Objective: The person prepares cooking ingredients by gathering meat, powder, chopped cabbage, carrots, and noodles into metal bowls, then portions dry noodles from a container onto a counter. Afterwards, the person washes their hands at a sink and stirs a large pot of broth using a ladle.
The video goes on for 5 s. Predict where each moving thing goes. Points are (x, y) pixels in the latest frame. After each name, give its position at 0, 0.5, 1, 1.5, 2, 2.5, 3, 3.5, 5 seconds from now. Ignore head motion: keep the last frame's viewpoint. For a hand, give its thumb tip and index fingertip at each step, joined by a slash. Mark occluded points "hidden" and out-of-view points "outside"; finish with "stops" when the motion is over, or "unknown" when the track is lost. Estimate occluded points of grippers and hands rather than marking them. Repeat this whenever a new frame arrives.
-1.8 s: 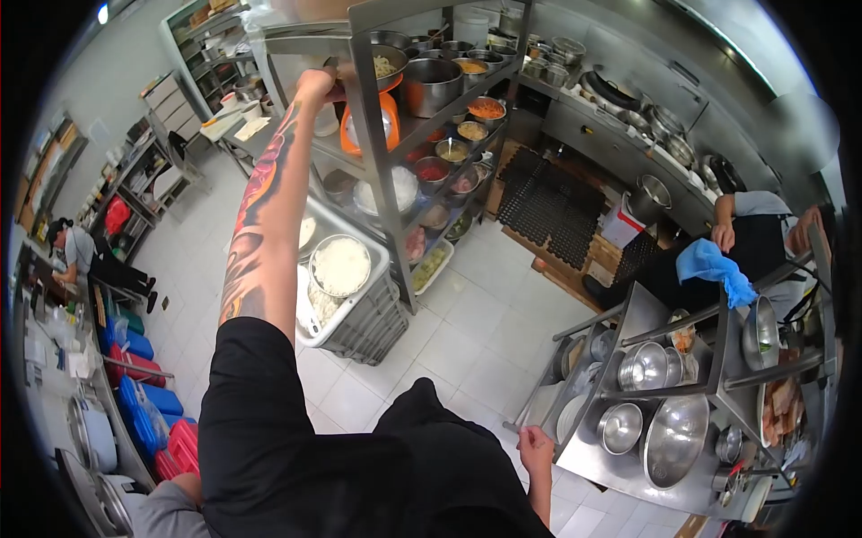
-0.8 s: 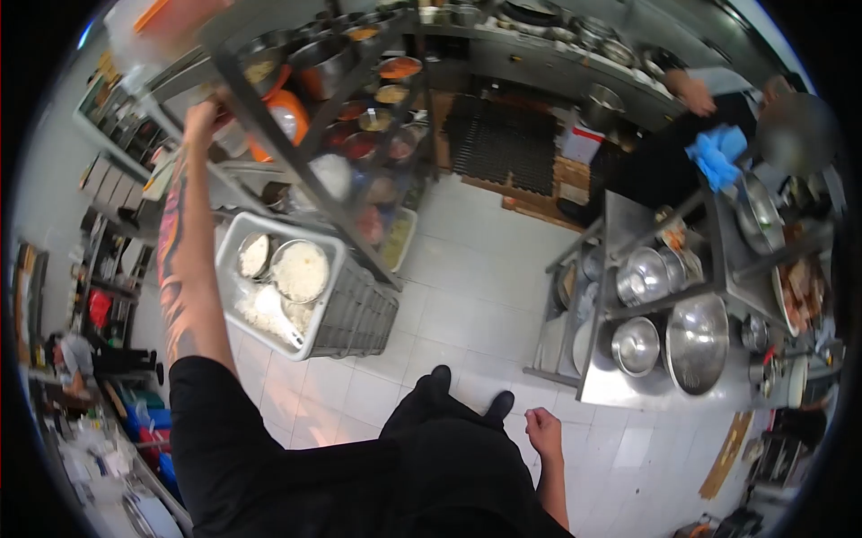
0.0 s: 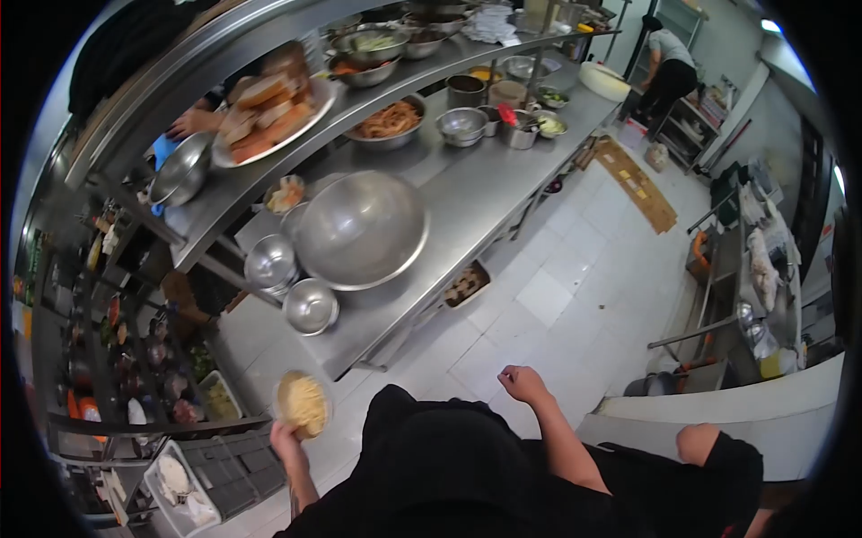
small metal bowl of yellow noodles: (302, 403) (465, 215) (481, 184) stops
clear plastic container of dry noodles: hidden hidden hidden outside outside (648, 10) (651, 85) (615, 139) (506, 226)
left hand: (291, 421)/(290, 414) (455, 233)/(454, 234) (528, 163)/(528, 165) (597, 125)/(595, 126) (622, 43)/(618, 41) outside (661, 104)/(644, 100) (650, 157)/(631, 167) (536, 246)/(509, 266)
right hand: (498, 374)/(503, 373) (570, 289)/(569, 289) (621, 270)/(620, 275) (633, 27)/(633, 22) outside (665, 28)/(667, 23) (686, 113)/(686, 107) (664, 66)/(665, 62) (542, 175)/(528, 168)

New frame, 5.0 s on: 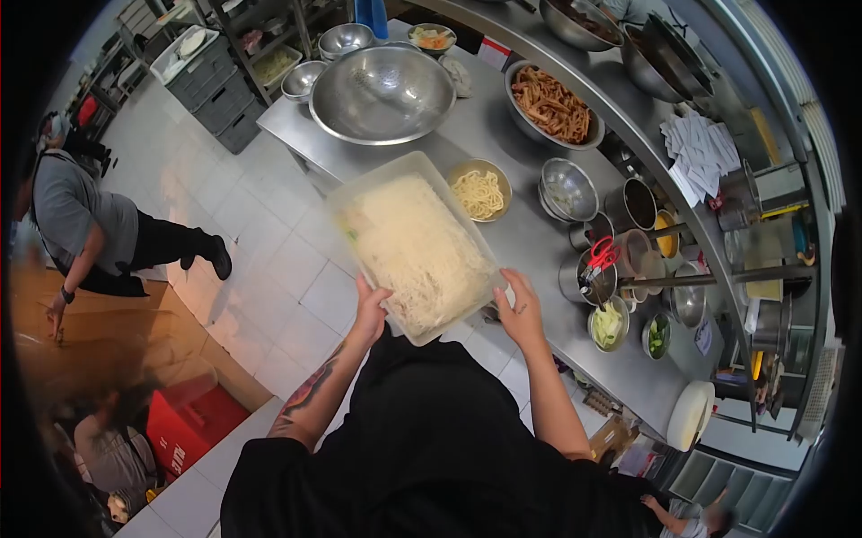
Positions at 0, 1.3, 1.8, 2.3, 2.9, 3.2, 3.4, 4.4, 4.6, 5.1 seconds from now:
clear plastic container of dry noodles: (412, 247) (448, 225) (445, 230) (435, 231) (325, 278) (303, 281) (301, 271) (649, 434) (716, 492) hidden
sheet of dry white noodles: hidden (470, 180) (513, 162) (548, 171) (517, 180) (510, 176) (504, 176) (510, 183) stops
left hand: (387, 288)/(367, 261) (424, 219)/(412, 203) (421, 209)/(413, 193) (420, 259)/(403, 249) (307, 327)/(301, 309) (286, 329)/(284, 317) (279, 317)/(279, 306) (612, 428)/(611, 406) (720, 475)/(711, 452) unknown
right hand: (492, 291)/(500, 269) (514, 215)/(509, 198) (546, 203)/(540, 193) (571, 215)/(561, 202) (524, 194)/(515, 190) (520, 189)/(521, 191) (519, 194)/(527, 197) (637, 504)/(660, 499) outside unknown

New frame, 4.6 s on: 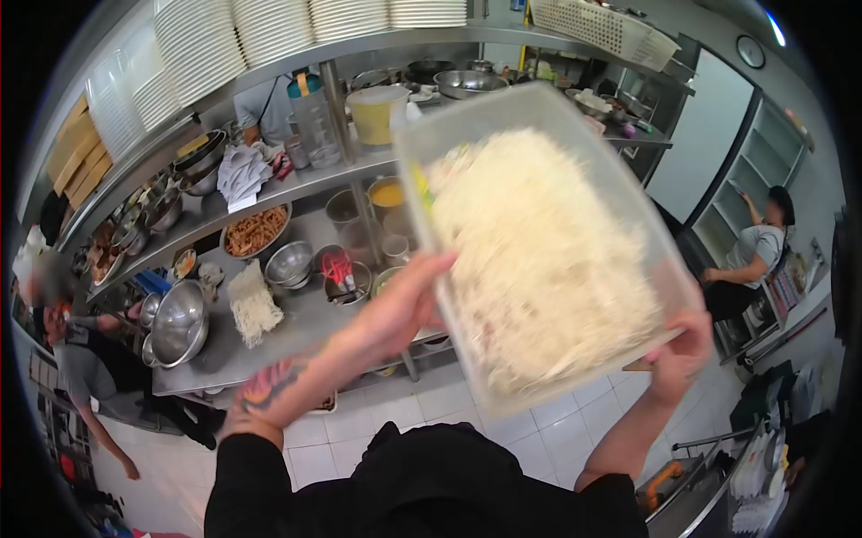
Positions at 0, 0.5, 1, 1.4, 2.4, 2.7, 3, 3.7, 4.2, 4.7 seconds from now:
clear plastic container of dry noodles: (541, 245) (583, 45) (547, 11) hidden hidden hidden hidden hidden hidden hidden
sheet of dry white noodles: (253, 304) (253, 304) (253, 304) (253, 304) (258, 301) (235, 303) (217, 296) (199, 284) (197, 279) (194, 275)
large steel mixing bowl: (178, 323) (178, 323) (178, 323) (178, 323) (180, 335) (188, 371) (186, 369) (190, 343) stops
left hand: (447, 247)/(463, 247) outside/(517, 21) (374, 275)/(383, 259) (240, 423)/(250, 421) (179, 372)/(181, 371) (184, 413)/(186, 410) (181, 412)/(183, 410) (177, 388)/(187, 392) (181, 304)/(179, 301) (169, 305)/(167, 301)
right hand: (634, 344)/(667, 314) (677, 80)/(681, 74) (622, 13)/(631, 10) (636, 75)/(642, 72) (275, 300)/(290, 288) (250, 305)/(260, 293) (230, 300)/(238, 291) (216, 275)/(226, 273) (281, 394)/(286, 398) (313, 504)/(318, 505)

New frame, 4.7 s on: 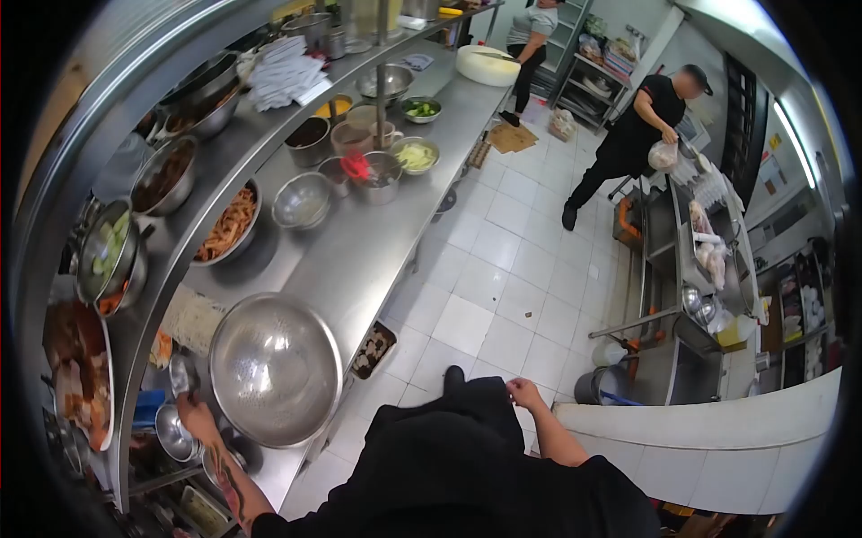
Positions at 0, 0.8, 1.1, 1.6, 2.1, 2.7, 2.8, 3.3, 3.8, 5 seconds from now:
small metal bowl with white powder: (182, 375) (407, 168) (516, 148) (555, 116) (545, 94) (621, 123) (618, 125) (660, 166) (683, 249) (678, 252)
left hand: (193, 390)/(186, 389) (409, 193)/(408, 187) (508, 146)/(510, 143) (550, 107)/(552, 105) (546, 86)/(547, 85) (619, 104)/(622, 104) (619, 108)/(622, 107) (665, 136)/(670, 136) (686, 158)/(690, 160) (716, 239)/(713, 241)
right hand: (506, 379)/(506, 381) (551, 239)/(547, 240) (587, 243)/(587, 246) (594, 174)/(592, 178) (596, 114)/(594, 116) (639, 126)/(638, 129) (642, 129)/(640, 132) (669, 166)/(668, 170) (694, 239)/(694, 244) (720, 233)/(716, 236)

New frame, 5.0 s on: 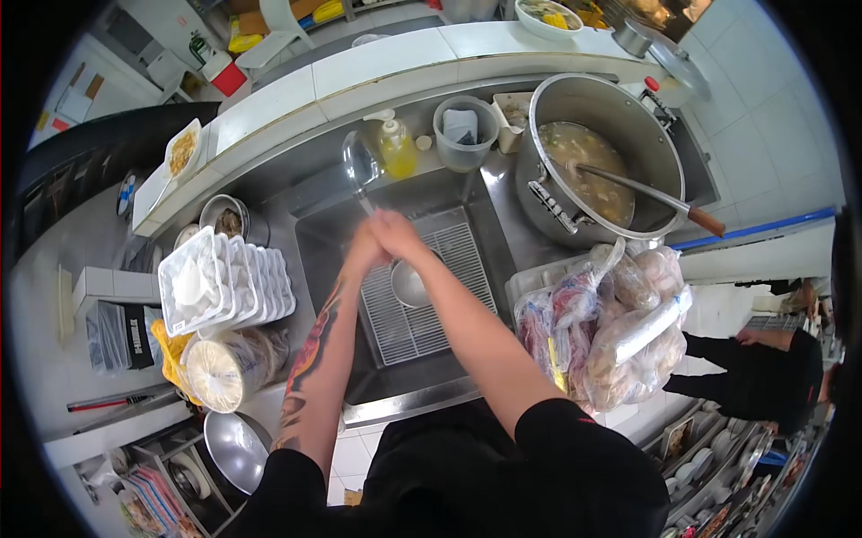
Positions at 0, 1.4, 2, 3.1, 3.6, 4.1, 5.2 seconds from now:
metal ladle with wooden handle: (646, 192) (646, 192) (646, 192) (646, 192) (646, 192) (646, 192) (674, 172)
left hand: (388, 216)/(394, 221) (381, 197)/(389, 194) (390, 212)/(388, 199) (429, 323)/(437, 326) (469, 439)/(485, 431) (412, 405)/(405, 392) (575, 232)/(591, 219)
right hand: (370, 212)/(375, 217) (389, 197)/(381, 189) (379, 202)/(377, 205) (416, 332)/(418, 323) (488, 509)/(481, 491) (619, 443)/(625, 436) (710, 187)/(701, 172)

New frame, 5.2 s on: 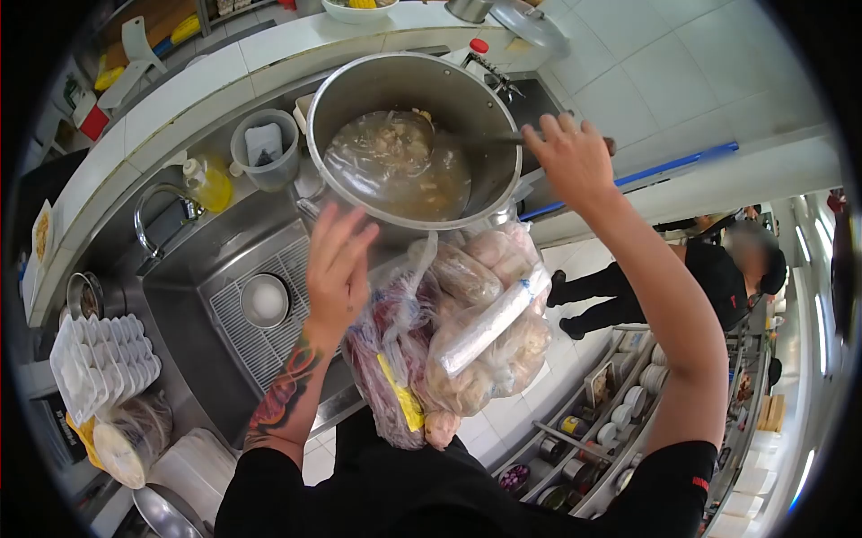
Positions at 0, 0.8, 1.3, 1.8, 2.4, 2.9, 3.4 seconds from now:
metal ladle with wooden handle: (501, 139) (472, 146) (469, 187) (466, 192) (491, 189) (491, 189) hidden
left hand: (360, 243)/(373, 224) (356, 248)/(371, 226) (358, 248)/(372, 228) (355, 251)/(372, 228) (371, 272)/(389, 241) (629, 450)/(639, 425) (550, 365)/(550, 358)
right hand: (549, 146)/(534, 131) (547, 174)/(516, 144) (522, 202)/(510, 186) (533, 213)/(520, 193) (632, 289)/(650, 256) (486, 508)/(486, 509) (456, 511)/(455, 508)

